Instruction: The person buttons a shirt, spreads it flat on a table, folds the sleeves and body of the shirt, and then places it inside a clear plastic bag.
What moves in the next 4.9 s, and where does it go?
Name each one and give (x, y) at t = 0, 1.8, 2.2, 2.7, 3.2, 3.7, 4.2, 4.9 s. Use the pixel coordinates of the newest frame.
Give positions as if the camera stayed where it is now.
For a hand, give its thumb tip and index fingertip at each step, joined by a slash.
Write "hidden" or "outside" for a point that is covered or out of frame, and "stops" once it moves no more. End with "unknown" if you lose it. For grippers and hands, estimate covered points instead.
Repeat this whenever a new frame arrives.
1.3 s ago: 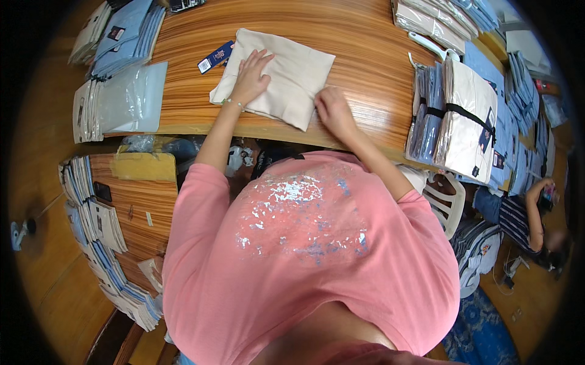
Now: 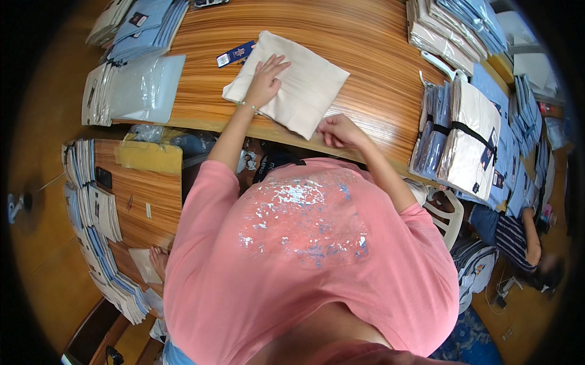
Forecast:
folded cream shirt with navy tag: (291, 84) (319, 102) (319, 98) (320, 102) (318, 101) (317, 101) (319, 100) (312, 92)
clear plastic bag: (146, 89) (146, 89) (146, 89) (146, 89) (146, 89) (146, 89) (146, 89) (131, 89)
left hand: (275, 79)/(288, 62) (278, 140)/(277, 135) (312, 115)/(319, 100) (311, 121)/(313, 109) (304, 125)/(310, 118) (302, 135)/(304, 129) (308, 153)/(321, 146) (157, 84)/(151, 82)
right hand: (326, 115)/(325, 124) (341, 152)/(343, 151) (388, 77)/(395, 73) (354, 94)/(365, 90) (348, 75)/(354, 60) (341, 87)/(347, 73) (350, 90)/(354, 76) (208, 103)/(206, 96)

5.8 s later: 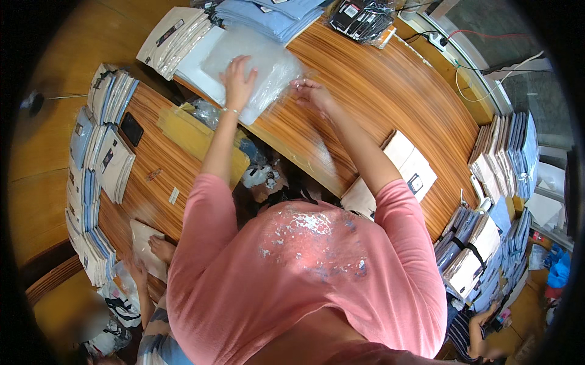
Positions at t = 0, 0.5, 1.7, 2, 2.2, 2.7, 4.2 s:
clear plastic bag: (253, 71) (228, 62) (384, 81) (445, 123) (447, 143) (453, 157) (437, 128)
left hand: (260, 73)/(254, 58) (261, 78)/(249, 60) (341, 94)/(334, 56) (388, 92)/(384, 88) (405, 94)/(403, 92) (420, 144)/(420, 146) (392, 127)/(392, 122)
right hand: (296, 87)/(292, 84) (255, 58)/(255, 60) (438, 91)/(434, 89) (480, 151)/(479, 149) (470, 169)/(472, 163) (421, 167)/(423, 164) (425, 166)/(423, 165)

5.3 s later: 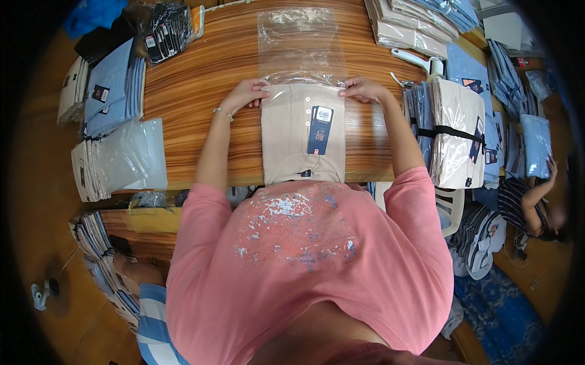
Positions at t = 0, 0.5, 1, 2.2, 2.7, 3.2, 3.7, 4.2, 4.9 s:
folded cream shirt with navy tag: (303, 132) (303, 132) (302, 121) (289, 77) (295, 80) (290, 79) (288, 74) (282, 88) (290, 86)
clear plastic bag: (301, 48) (300, 100) (302, 112) (289, 77) (295, 89) (292, 88) (289, 82) (287, 95) (289, 96)
left hand: (271, 94)/(270, 88) (271, 152)/(271, 140) (270, 154)/(269, 146) (277, 109)/(266, 95) (297, 157)/(308, 160) (290, 140)/(296, 127) (297, 131)/(298, 114) (291, 115)/(298, 98) (306, 126)/(316, 109)
right hand: (340, 95)/(343, 95) (337, 150)/(339, 149) (336, 158)/(337, 160) (326, 119)/(328, 103) (336, 113)/(336, 101) (301, 114)/(286, 105) (302, 108)/(289, 96) (286, 146)/(280, 137) (284, 161)/(282, 158)

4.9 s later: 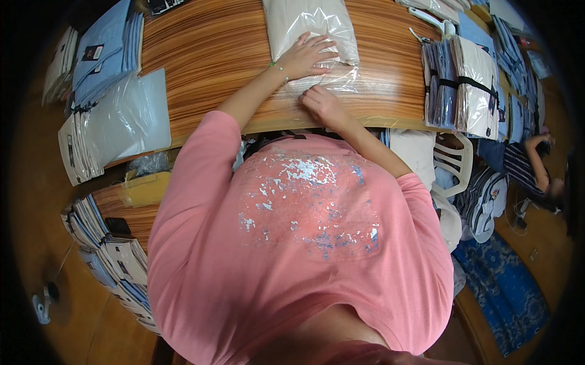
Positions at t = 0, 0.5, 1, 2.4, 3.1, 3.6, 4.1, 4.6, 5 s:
clear plastic bag: (312, 39) (311, 40) (313, 36) (312, 39) (312, 24) (316, 21) (313, 22) stops
left hand: (327, 71)/(337, 54) (327, 71)/(337, 54) (325, 71)/(336, 54) (274, 85)/(276, 77) (270, 41)/(269, 47) (271, 25)/(273, 30) (276, 29)/(269, 33) (277, 30)/(279, 24) (272, 40)/(268, 25)
right hand: (308, 104)/(306, 101) (347, 89)/(344, 82) (349, 98)/(349, 93) (361, 79)/(354, 72) (359, 36)/(355, 40) (357, 37)/(355, 40) (351, 43)/(352, 42) (346, 45)/(345, 32) (346, 45)/(349, 31)

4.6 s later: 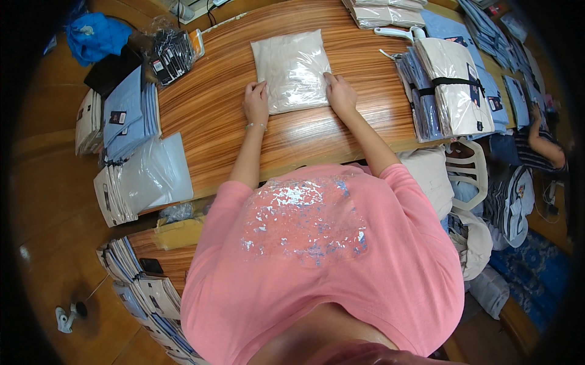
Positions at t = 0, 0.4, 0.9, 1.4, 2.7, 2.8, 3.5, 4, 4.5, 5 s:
folded cream shirt with navy tag: (292, 72) (292, 74) (292, 74) (286, 57) (308, 82) (308, 82) (308, 82) (312, 87) (330, 121) (299, 116)
clear plastic bag: (292, 72) (292, 74) (292, 74) (286, 57) (308, 82) (308, 82) (308, 82) (312, 87) (330, 121) (299, 116)
left hand: (266, 88)/(266, 82) (264, 97)/(259, 84) (263, 116)/(260, 100) (263, 84)/(258, 75) (290, 54)/(284, 48) (290, 54)/(284, 48) (281, 62)/(268, 51) (278, 72)/(262, 64) (287, 127)/(282, 115) (250, 127)/(247, 120)
right hand: (328, 87)/(324, 74) (329, 86)/(328, 72) (336, 109)/(335, 86) (325, 76)/(321, 65) (292, 55)/(291, 45) (293, 55)/(291, 45) (301, 48)/(301, 32) (307, 52)/(305, 40) (354, 83)/(340, 88) (318, 67)/(306, 73)

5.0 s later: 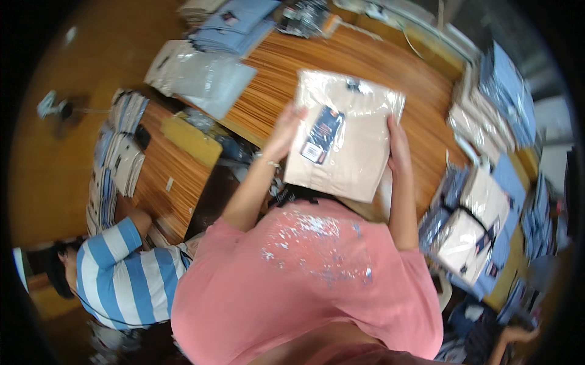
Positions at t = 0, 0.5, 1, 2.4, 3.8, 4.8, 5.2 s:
folded cream shirt with navy tag: (344, 135) (291, 111) outside hidden hidden hidden hidden
clear plastic bag: (344, 135) (291, 111) outside hidden hidden hidden hidden
loose cream shirt: hidden hidden hidden (384, 302) (382, 292) (388, 313) (387, 306)
left hand: (306, 111)/(309, 106) (284, 105)/(291, 98) (160, 55)/(150, 52) (341, 223)/(372, 228) (402, 299)/(404, 302) (397, 317)/(402, 316) (394, 305)/(397, 306)
right hand: (389, 118)/(378, 115) (352, 104)/(363, 93) outside (405, 326)/(409, 318) (393, 289)/(392, 291) (388, 335)/(389, 336) (384, 322)/(384, 323)

